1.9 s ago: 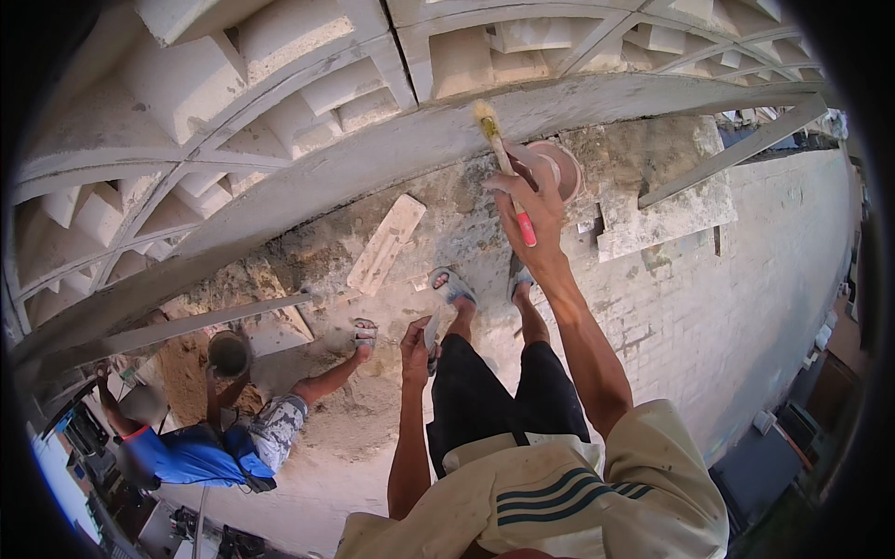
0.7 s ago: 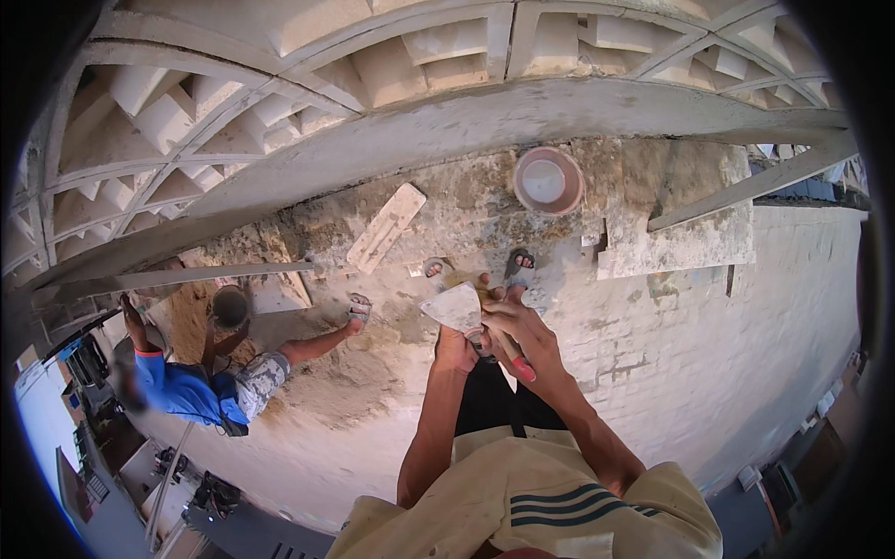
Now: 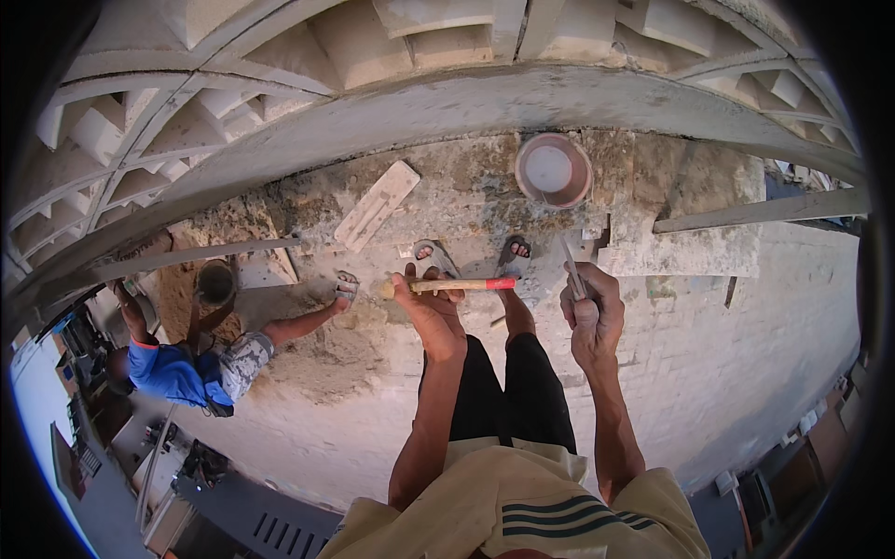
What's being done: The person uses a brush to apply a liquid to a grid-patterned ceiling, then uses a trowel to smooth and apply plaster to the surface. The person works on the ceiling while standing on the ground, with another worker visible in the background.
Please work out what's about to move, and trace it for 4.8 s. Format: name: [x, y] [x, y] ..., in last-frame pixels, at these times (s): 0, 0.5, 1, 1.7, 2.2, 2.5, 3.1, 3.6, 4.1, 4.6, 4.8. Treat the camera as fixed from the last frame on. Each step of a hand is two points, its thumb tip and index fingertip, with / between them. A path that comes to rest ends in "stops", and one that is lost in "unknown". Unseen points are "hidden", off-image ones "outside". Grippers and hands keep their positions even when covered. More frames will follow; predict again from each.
wooden paintbrush with red handle tip: [447, 285] [464, 334] [475, 335] [476, 338] [471, 339] [471, 340] [475, 336] [469, 335] stops
metal putty knife with black handle: [575, 275] [621, 85] [618, 70] [623, 72] [624, 75] [624, 76] [605, 64] [596, 66] [627, 68] [615, 70] [610, 70]
left hand: [395, 282]/[419, 265] [434, 316]/[446, 323] [446, 318]/[451, 324] [448, 322]/[451, 327] [441, 321]/[449, 328] [444, 322]/[448, 329] [446, 318]/[452, 326] [441, 315]/[446, 323] [439, 318]/[444, 325] [442, 324]/[446, 333] [446, 324]/[449, 333]
right hand: [583, 300]/[582, 261] [614, 122]/[631, 91] [612, 107]/[624, 83] [610, 111]/[625, 91] [612, 115]/[624, 96] [615, 116]/[625, 95] [633, 110]/[640, 88] [623, 117]/[625, 89] [631, 119]/[645, 92] [613, 108]/[628, 86] [607, 109]/[617, 89]

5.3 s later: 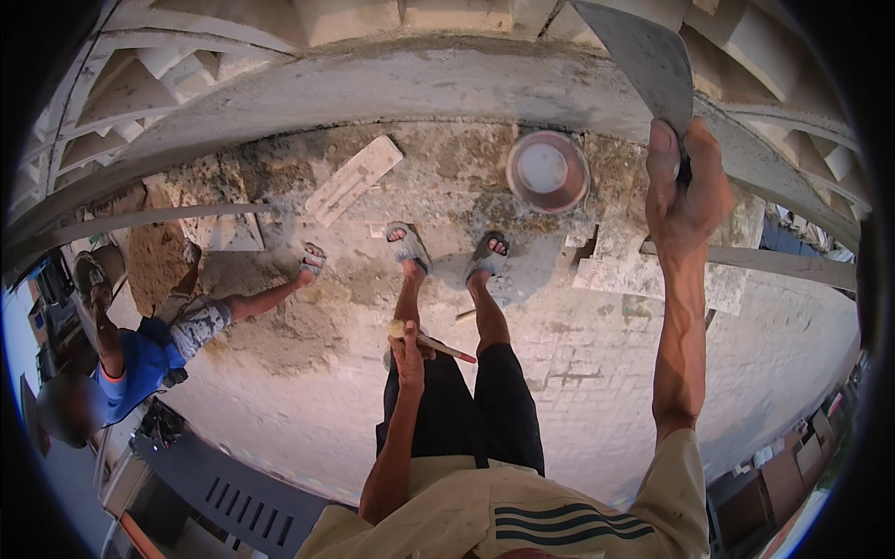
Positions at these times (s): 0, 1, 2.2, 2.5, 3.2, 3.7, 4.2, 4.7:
wooden paintbrush with red handle tip: [431, 342] [436, 343] [429, 343] [427, 344] [434, 365] [739, 135] hidden hidden
metal putty knife with black handle: [661, 81] [631, 95] [601, 116] [593, 113] [431, 367] [381, 365] [329, 366] [278, 327]
left hand: [408, 321]/[410, 331] [412, 322]/[419, 331] [399, 319]/[410, 315] [396, 319]/[410, 316] [382, 343]/[420, 331] [360, 333]/[374, 325] [310, 343]/[315, 340] [264, 300]/[267, 301]
right hand: [642, 121]/[658, 102] [629, 131]/[642, 111] [567, 170]/[596, 138] [560, 163]/[583, 135] [432, 399]/[431, 365] [607, 125]/[659, 57] unknown

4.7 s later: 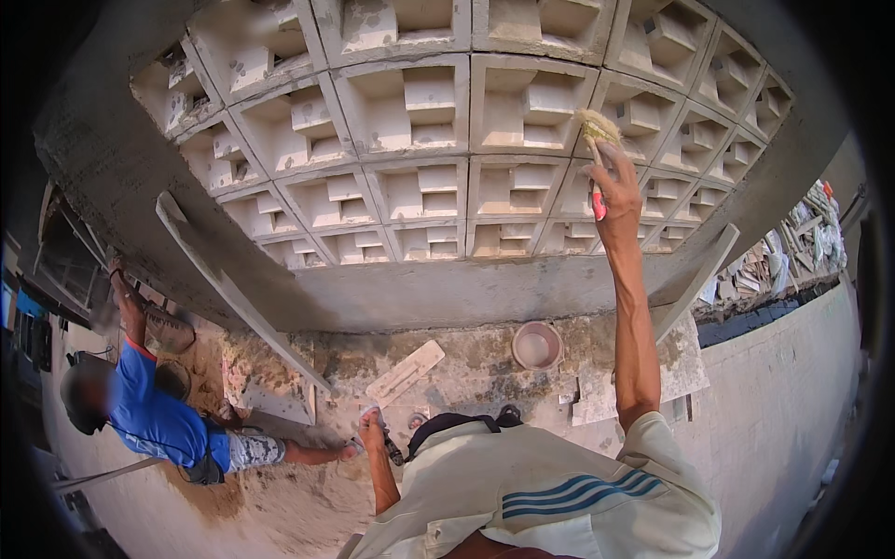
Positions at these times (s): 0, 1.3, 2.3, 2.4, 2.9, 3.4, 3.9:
wooden paintbrush with red handle tip: [598, 158] [358, 284] [393, 354] [393, 376] [371, 440] [371, 431] [374, 432]
metal putty knife with black handle: [380, 430] [365, 376] [491, 143] [489, 114] [475, 98] [464, 92] [445, 105]
left hand: [375, 407]/[376, 409] [341, 360]/[368, 358] [377, 330]/[392, 315] [375, 349]/[386, 341] [357, 420]/[362, 418] [354, 411]/[363, 411] [364, 406]/[371, 409]
right hand: [593, 189]/[586, 177] [366, 311]/[351, 303] [496, 189]/[504, 157] [488, 158]/[497, 128] [471, 136]/[483, 119] [453, 129]/[470, 111] [445, 144]/[454, 116]

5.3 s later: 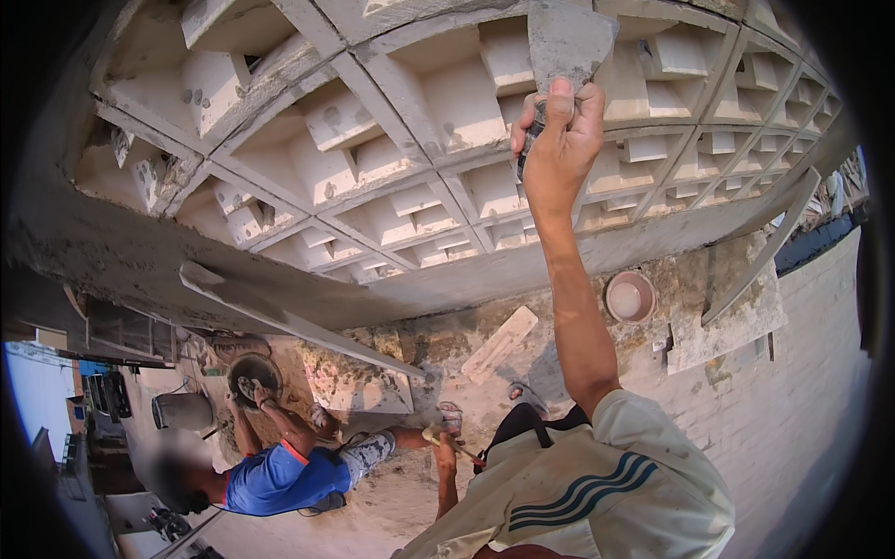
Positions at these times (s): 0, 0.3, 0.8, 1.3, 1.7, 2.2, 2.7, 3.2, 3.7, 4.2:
metal putty knife with black handle: [564, 64] [541, 58] [552, 65] [566, 67] [569, 68] [526, 63] [539, 66] [531, 65] [551, 66] [540, 65]
right hand: [555, 84]/[547, 101] [537, 86]/[533, 105] [542, 86]/[538, 104] [553, 84]/[549, 103] [563, 84]/[555, 104] [530, 86]/[528, 106] [532, 88]/[529, 109] [520, 88]/[520, 107] [542, 82]/[539, 99] [529, 85]/[528, 103]

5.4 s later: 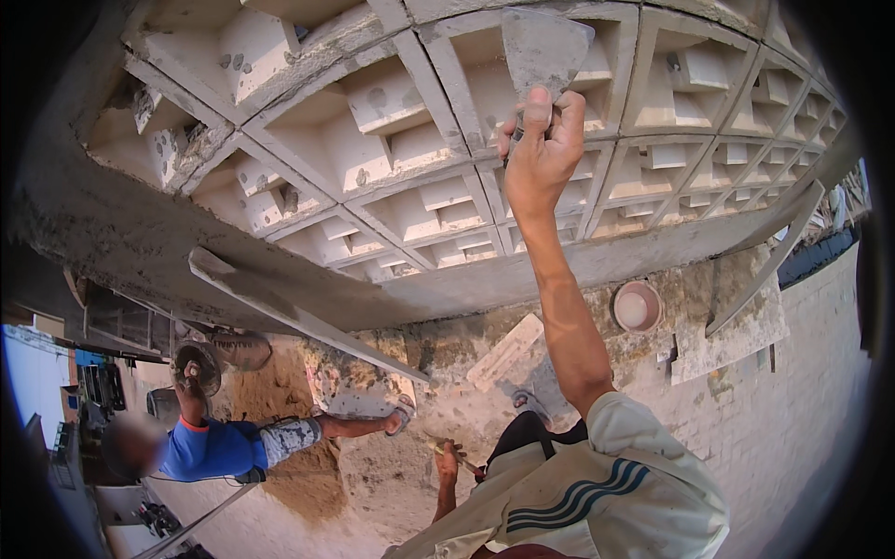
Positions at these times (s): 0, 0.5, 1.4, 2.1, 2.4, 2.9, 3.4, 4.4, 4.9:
metal putty knife with black handle: [540, 70] [547, 74] [591, 75] [602, 71] [602, 69] [594, 70] [562, 71] [558, 76] [674, 53]
right hand: [539, 91]/[537, 111] [542, 92]/[539, 111] [577, 91]/[570, 108] [600, 85]/[589, 102] [597, 85]/[587, 103] [587, 87]/[579, 105] [555, 89]/[548, 111] [542, 93]/[535, 112] [665, 85]/[666, 72]

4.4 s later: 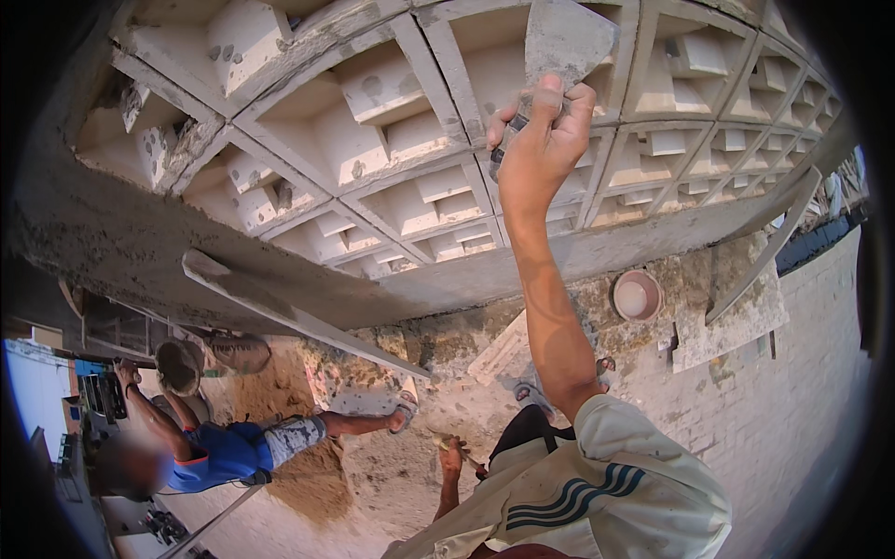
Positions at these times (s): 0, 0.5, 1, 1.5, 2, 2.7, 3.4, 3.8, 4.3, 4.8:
wooden paintbrush with red handle tip: [457, 451] [468, 454] [479, 439] [469, 445] [465, 444] [460, 446] stops
metal putty knife with black handle: [559, 60] [675, 37] [596, 43] [557, 47] [563, 45] [542, 46] [600, 48] [595, 45] [555, 46] [608, 47]
left hand: [454, 436]/[451, 432] [461, 438]/[457, 434] [474, 421]/[469, 418] [464, 426]/[459, 422] [459, 428]/[453, 423] stops
right hand: [543, 77]/[536, 96] [666, 69]/[667, 56] [626, 76]/[586, 35] [585, 88]/[564, 38] [574, 89]/[564, 37] [550, 92]/[553, 36] [600, 60]/[581, 74] [593, 56]/[575, 73] [562, 60]/[546, 77] [613, 54]/[586, 65]

